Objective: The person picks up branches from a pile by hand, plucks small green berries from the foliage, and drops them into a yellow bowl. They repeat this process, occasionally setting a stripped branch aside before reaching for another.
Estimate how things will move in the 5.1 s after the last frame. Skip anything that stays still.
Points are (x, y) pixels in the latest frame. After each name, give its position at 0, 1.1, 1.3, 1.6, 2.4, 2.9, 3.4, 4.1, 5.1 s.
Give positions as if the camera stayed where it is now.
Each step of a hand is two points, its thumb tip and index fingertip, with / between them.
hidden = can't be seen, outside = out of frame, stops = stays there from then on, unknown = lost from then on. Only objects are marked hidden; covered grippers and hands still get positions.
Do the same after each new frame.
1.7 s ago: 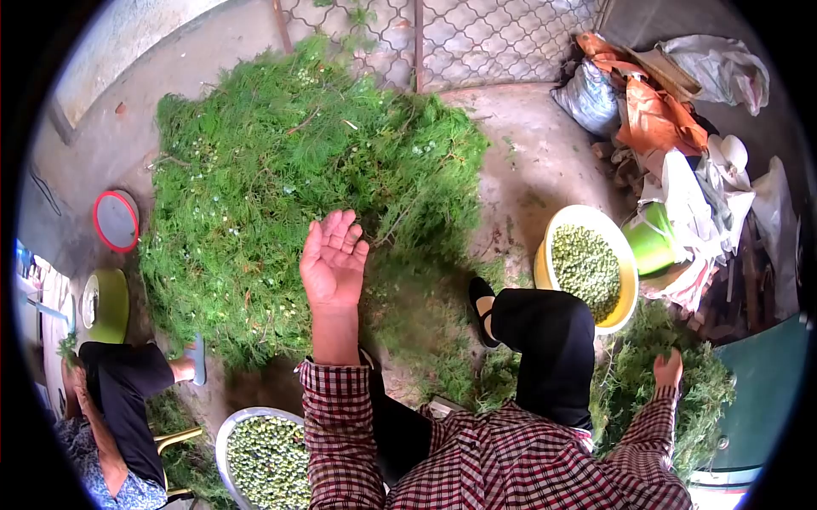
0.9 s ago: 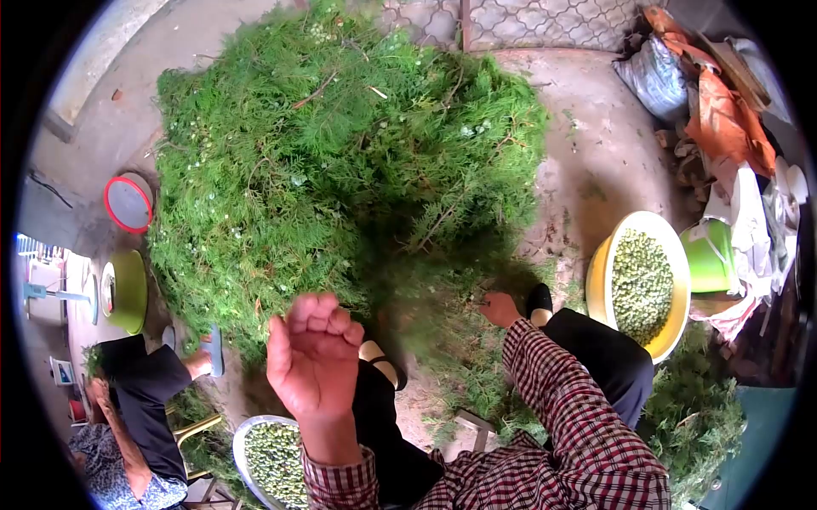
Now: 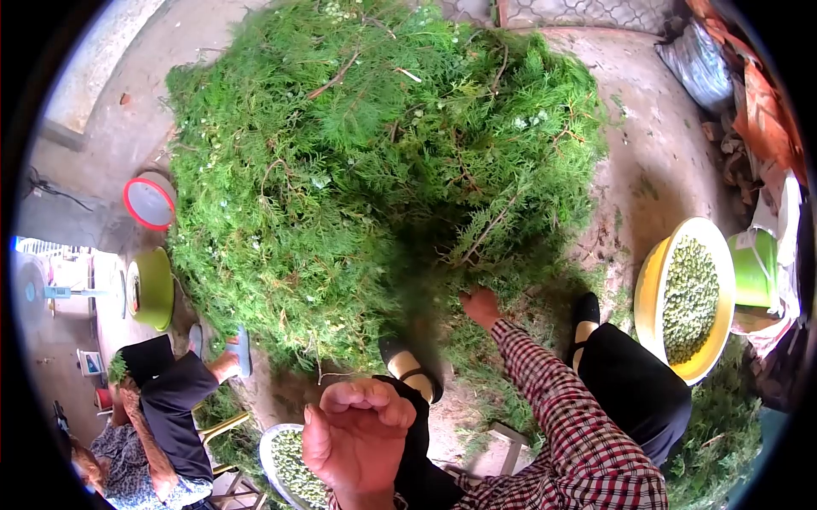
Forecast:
green conifer sprig with berries: hidden (523, 355) (544, 355) (554, 351) (615, 330) (615, 345) (600, 355) (583, 366) (561, 356)
left hand: (300, 411)/(348, 395) (331, 424)/(380, 425) (405, 449)/(445, 442) (536, 389)/(526, 361) (605, 365)/(603, 359) (593, 377)/(598, 375) (602, 388)/(599, 385) (588, 378)/(568, 389) (545, 360)/(555, 361)
right hand: (463, 294)/(470, 285) (540, 358)/(546, 364) (574, 360)/(570, 365) (581, 369)/(571, 349) (693, 304)/(657, 294) (666, 349)/(646, 319) (657, 319)/(650, 316) (608, 351)/(605, 344) (602, 375)/(589, 361)

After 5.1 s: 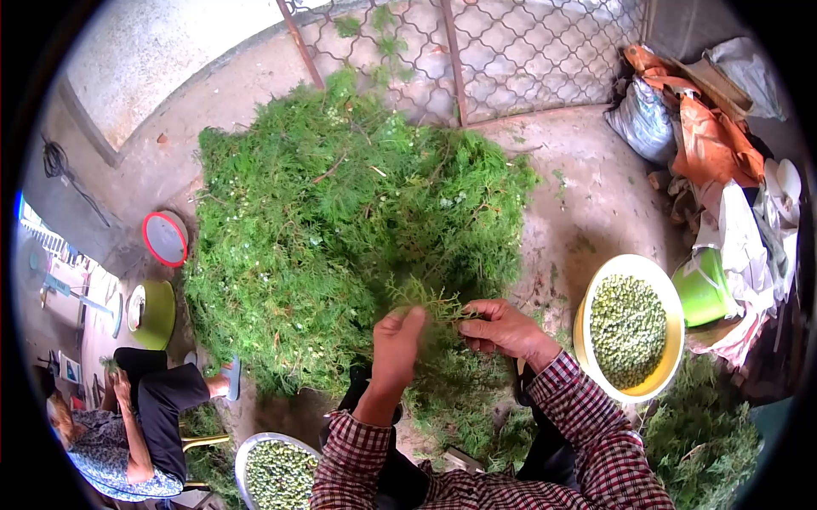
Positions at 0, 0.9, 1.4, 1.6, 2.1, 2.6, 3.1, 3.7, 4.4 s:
green conifer sprig with berries: (430, 310) (397, 298) (416, 301) (419, 306) (422, 301) (385, 296) (408, 316) (450, 302) (430, 304)
left hand: (418, 308)/(426, 311) (376, 296)/(383, 300) (391, 289)/(399, 292) (392, 289)/(402, 293) (403, 293)/(412, 302) (355, 281)/(364, 288) (376, 281)/(384, 288) (429, 321)/(429, 305) (424, 306)/(420, 295)
right hand: (462, 325)/(457, 321) (631, 296)/(650, 276) (490, 340)/(483, 309) (458, 339)/(446, 328) (493, 315)/(490, 311) (615, 288)/(619, 282) (438, 337)/(426, 334) (473, 309)/(475, 307) (441, 372)/(443, 347)

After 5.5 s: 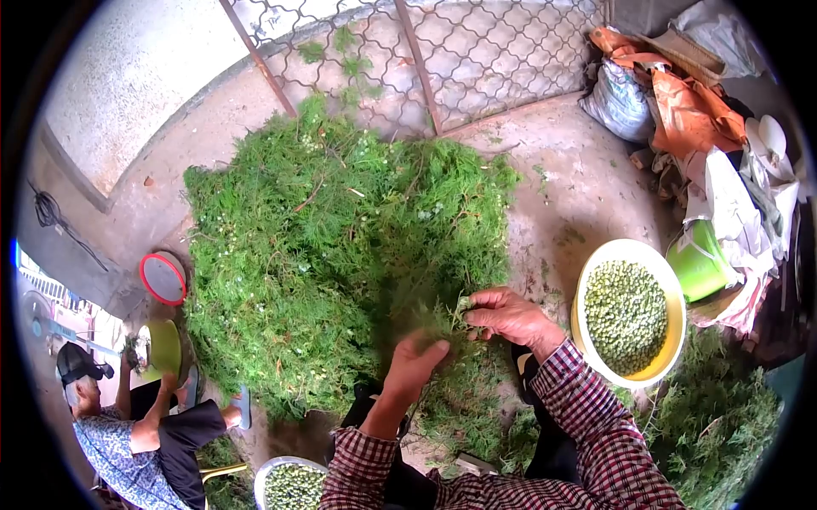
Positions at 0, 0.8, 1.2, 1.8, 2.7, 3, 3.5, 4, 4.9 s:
green conifer sprig with berries: (440, 326) (436, 330) (413, 329) (413, 330) (424, 333) (428, 336) (438, 346) (455, 353) (468, 416)
handful of small green berries: hidden hidden (463, 321) (469, 321) (479, 321) (475, 341) (475, 305) hidden hidden
left hand: (443, 339)/(448, 332) (439, 346)/(444, 339) (413, 340)/(412, 337) (411, 340)/(409, 336) (424, 352)/(423, 347) (429, 353)/(430, 349) (435, 362)/(439, 364) (445, 365)/(452, 364) (370, 414)/(381, 431)
right hand: (469, 315)/(464, 313) (463, 309)/(464, 299) (465, 309)/(458, 302) (448, 340)/(439, 331) (474, 305)/(468, 301) (453, 321)/(448, 315) (479, 298)/(471, 294) (446, 322)/(437, 316) (690, 306)/(686, 303)

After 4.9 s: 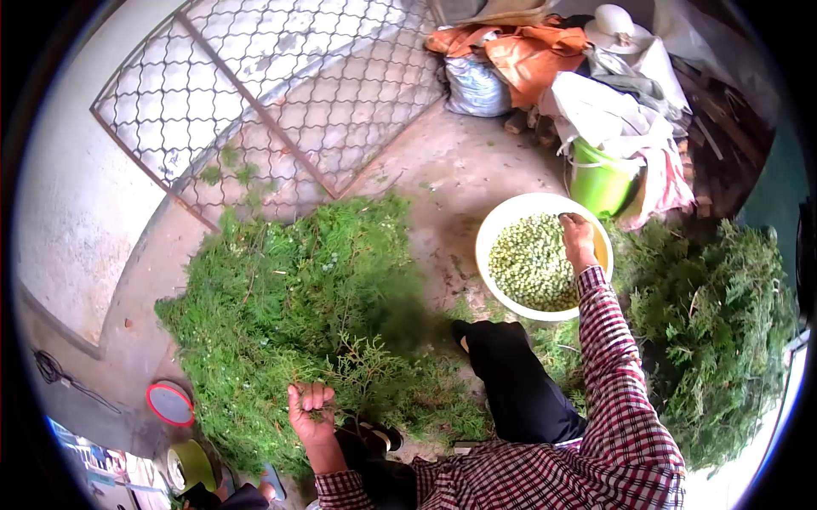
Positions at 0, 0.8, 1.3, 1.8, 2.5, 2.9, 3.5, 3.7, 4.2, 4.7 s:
green conifer sprig with berries: (357, 376) (373, 373) (729, 218) hidden hidden hidden hidden hidden hidden hidden
leafy conifer branch with berries: hidden hidden hidden hidden hidden hidden (330, 369) (324, 373) (308, 369) (302, 367)
left hand: (287, 387)/(298, 397) (324, 370)/(341, 370) (359, 388)/(370, 371) (302, 387)/(314, 379) (265, 378)/(274, 370) (267, 382)/(276, 377) (346, 391)/(339, 371) (351, 382)/(339, 357) (300, 359)/(316, 353) (296, 361)/(309, 353)
right hand: (559, 217)/(558, 218) (419, 415)/(420, 414) (723, 267)/(712, 250) (459, 311)/(455, 316) (380, 407)/(388, 404) (383, 400)/(391, 403) (350, 359)/(354, 365) (334, 361)/(336, 366) (340, 397)/(338, 390) (336, 398)/(334, 382)

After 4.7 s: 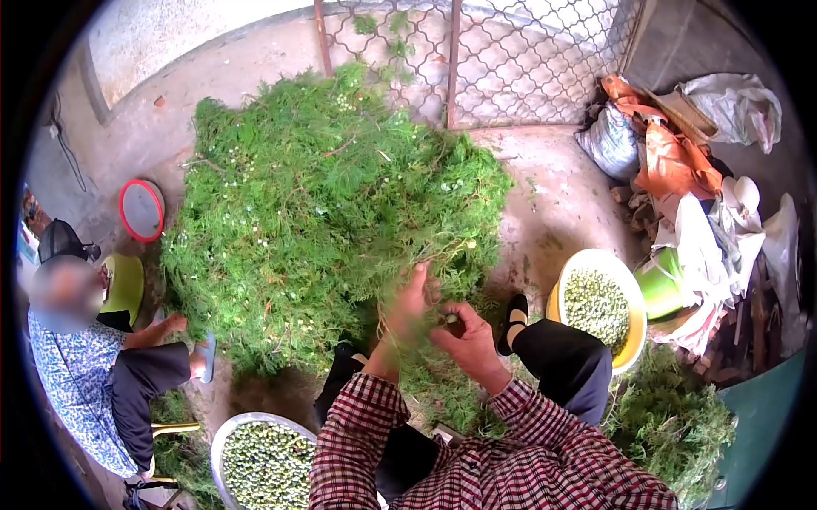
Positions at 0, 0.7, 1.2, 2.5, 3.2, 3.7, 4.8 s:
leafy conifer branch with berries: (415, 274) (407, 258) (417, 270) (422, 310) hidden hidden hidden
left hand: (420, 265)/(431, 264) (398, 261)/(408, 261) (413, 267)/(424, 269) (447, 307)/(443, 297) (421, 316)/(413, 296) (407, 314)/(398, 297) (404, 328)/(397, 309)
right hand: (437, 332)/(443, 313) (465, 338)/(462, 335) (494, 281)/(496, 276) (512, 307)/(520, 275) (492, 384)/(492, 379) (442, 348)/(441, 336) (391, 327)/(391, 321)

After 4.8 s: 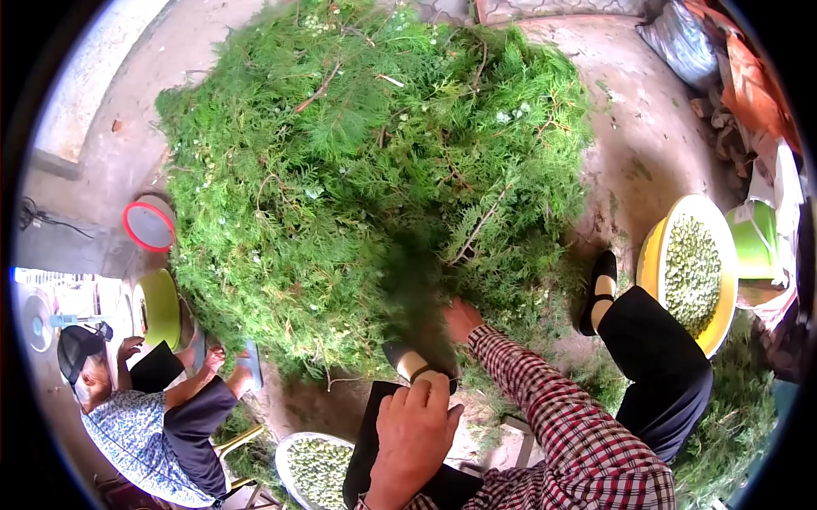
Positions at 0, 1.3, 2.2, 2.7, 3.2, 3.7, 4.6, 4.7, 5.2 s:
small conifer twig with pale stem: hidden hidden hidden hidden hidden hidden (548, 326) (533, 318) (553, 303)
left hand: (455, 411)/(443, 383) (464, 411)/(451, 391) (479, 415)/(470, 402) (510, 407)/(497, 392) (518, 401)/(512, 386) (524, 402)/(518, 386) (524, 357)/(516, 342) (516, 356)/(517, 352) (551, 321)/(553, 312)
right hand: (446, 319)/(446, 309) (472, 318)/(473, 312) (530, 319)/(527, 319) (658, 281)/(649, 285) (569, 252)/(573, 246) (563, 279)/(561, 284) (632, 317)/(608, 288) (617, 354)/(591, 322) (604, 366)/(595, 363)

